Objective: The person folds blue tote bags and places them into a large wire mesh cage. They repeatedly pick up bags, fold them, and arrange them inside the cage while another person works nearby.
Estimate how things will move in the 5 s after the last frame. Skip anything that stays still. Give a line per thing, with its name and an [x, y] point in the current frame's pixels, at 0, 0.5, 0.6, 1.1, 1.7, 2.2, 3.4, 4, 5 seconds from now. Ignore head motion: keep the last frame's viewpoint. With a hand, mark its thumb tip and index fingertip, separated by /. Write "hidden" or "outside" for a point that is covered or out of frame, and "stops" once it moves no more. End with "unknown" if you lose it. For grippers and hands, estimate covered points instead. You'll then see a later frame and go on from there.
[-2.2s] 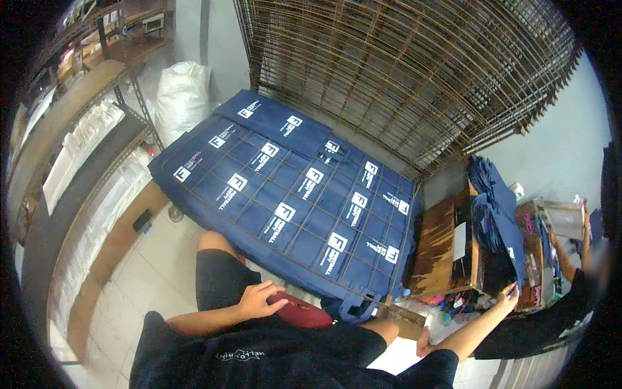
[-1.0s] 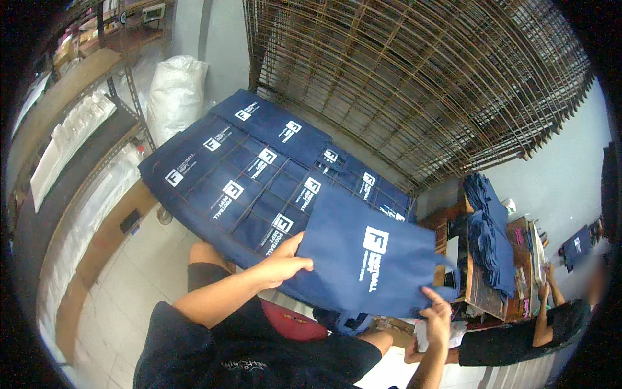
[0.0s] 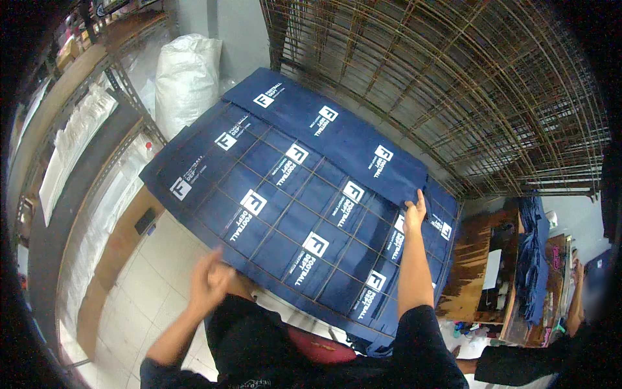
navy tote bag with white logo: hidden hidden hidden hidden hidden hidden [544, 269] [545, 262] [523, 335]
left hand: [231, 275]/[219, 253] [235, 316]/[226, 299] [235, 317]/[226, 299] [235, 316]/[227, 300] [234, 316]/[226, 300] [232, 315]/[225, 299] [227, 308]/[224, 294] [227, 300]/[220, 288] [483, 311]/[492, 313]
right hand: [406, 203]/[418, 189] [405, 199]/[417, 184] [405, 196]/[421, 180] [401, 194]/[419, 185] [400, 195]/[418, 184] [399, 194]/[421, 184] [527, 294]/[535, 291] [541, 292]/[544, 290] unknown

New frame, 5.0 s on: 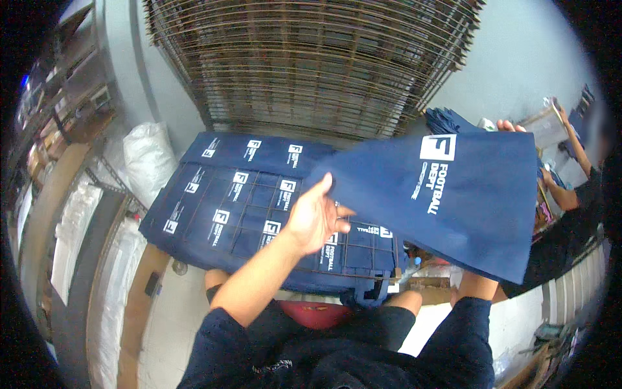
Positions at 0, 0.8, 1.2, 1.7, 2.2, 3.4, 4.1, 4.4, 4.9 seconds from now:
navy tote bag with white logo: [437, 190] [351, 236] [341, 237] [338, 169] [325, 174] [324, 172] [321, 170] [322, 169] [328, 167]
left hand: [323, 172]/[355, 179] [295, 246]/[290, 229] [295, 251]/[292, 238] [299, 182]/[291, 175] [237, 317]/[223, 302] [237, 313]/[226, 302] [231, 316]/[221, 306] stops
right hand: [507, 127]/[500, 117] [422, 256]/[419, 254] [399, 261]/[404, 258] [391, 196]/[395, 192] [369, 183]/[369, 182] [365, 184]/[370, 183] [363, 185]/[370, 186] [363, 187]/[371, 186] [373, 206]/[382, 199]

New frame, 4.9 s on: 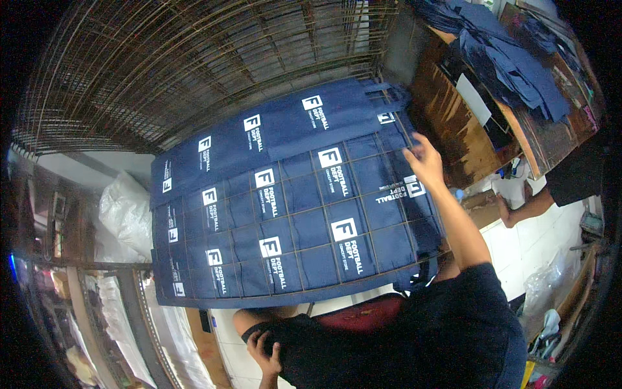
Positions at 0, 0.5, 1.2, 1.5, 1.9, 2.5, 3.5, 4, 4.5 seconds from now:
navy tote bag with white logo: hidden hidden [522, 64] [524, 63] [538, 107] [480, 173] [408, 219] [174, 166] [161, 214]
left hand: [278, 344]/[267, 335] [370, 341]/[361, 322] [366, 332]/[360, 318] [442, 278]/[441, 250] [532, 144]/[522, 151] [494, 263]/[411, 223] [262, 339]/[344, 305] [110, 242]/[108, 212] [147, 248]/[135, 247]
right hand: [405, 152]/[413, 135] [543, 168]/[547, 157] [583, 123]/[565, 110] [576, 119]/[567, 114] [555, 207]/[558, 184] [527, 185]/[507, 162] [392, 373]/[443, 113] [123, 176]/[141, 110] [192, 229]/[195, 202]

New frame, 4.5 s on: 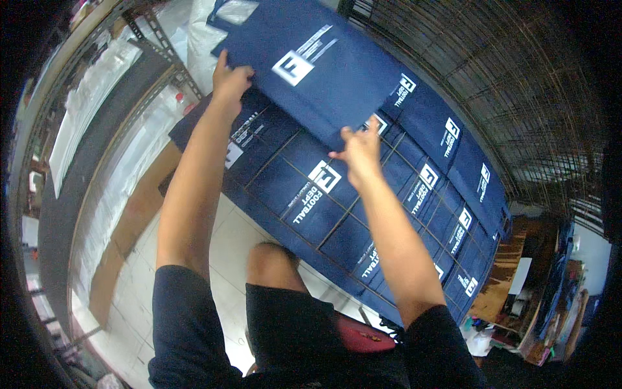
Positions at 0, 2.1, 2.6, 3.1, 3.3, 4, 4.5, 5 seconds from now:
navy tote bag with white logo: [306, 66] [296, 88] [298, 87] [289, 80] stops
navy tote bag with white logo: hidden hidden hidden [564, 294] [564, 294] [560, 307] [543, 353] outside
left hand: [251, 72]/[229, 53] [247, 100]/[234, 87] [246, 99]/[232, 85] [256, 182]/[234, 156] [323, 295]/[312, 272] [383, 328]/[391, 308] [534, 311]/[515, 309] [505, 338]/[492, 328]
right hand: [344, 130]/[371, 113] [329, 138]/[350, 130] [329, 137]/[349, 130] [466, 270]/[477, 260] [511, 315]/[515, 312] [537, 336]/[543, 330] outside unknown

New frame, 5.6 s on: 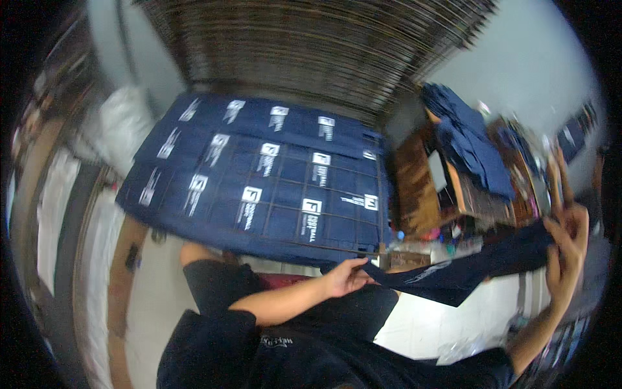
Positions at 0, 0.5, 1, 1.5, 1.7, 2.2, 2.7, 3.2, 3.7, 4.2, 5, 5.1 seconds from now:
navy tote bag with white logo: [442, 273] [323, 179] [228, 147] [214, 151] stops
navy tote bag with white logo: hidden hidden hidden hidden hidden hidden hidden hidden hidden [479, 146] [488, 146] [495, 155]
left hand: [361, 257]/[367, 269] [261, 169]/[264, 162] [189, 161]/[189, 158] [182, 166]/[167, 163] [182, 167]/[166, 164] [181, 169]/[167, 166] [179, 171]/[172, 170] [178, 172]/[173, 173] [171, 171]/[152, 167] [233, 262]/[223, 245] [277, 276]/[268, 256] [297, 270]/[290, 249]
right hand: [553, 241]/[550, 220] [477, 215]/[468, 203] [335, 145]/[342, 134] [293, 160]/[301, 154] [294, 158]/[302, 151] [295, 158]/[303, 151] [295, 161]/[302, 155] [293, 166]/[300, 159] [304, 174]/[316, 167] [469, 186]/[471, 186] [504, 169]/[503, 172] [515, 185]/[512, 188]

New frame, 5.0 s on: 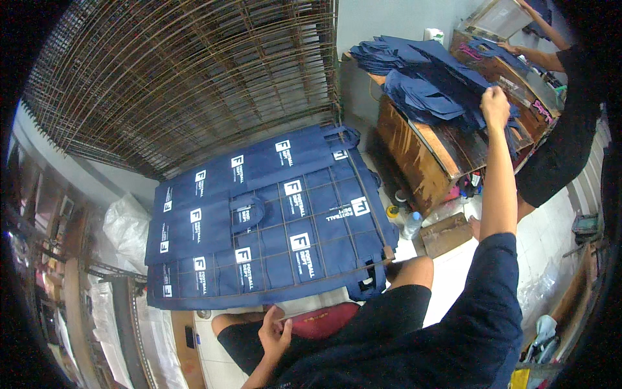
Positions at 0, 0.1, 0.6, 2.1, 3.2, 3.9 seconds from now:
navy tote bag with white logo: [457, 73] [469, 80] [454, 214] [238, 218] [236, 218] [230, 221]
left hand: [291, 322]/[275, 307] [305, 311]/[291, 294] [397, 212]/[405, 205] [218, 243]/[214, 241] [216, 244]/[210, 243] [251, 299]/[240, 289]
right hand: [489, 89]/[490, 93] [512, 101]/[510, 105] [532, 238]/[539, 214] [298, 223]/[297, 203] [292, 226]/[294, 208] [348, 236]/[352, 224]

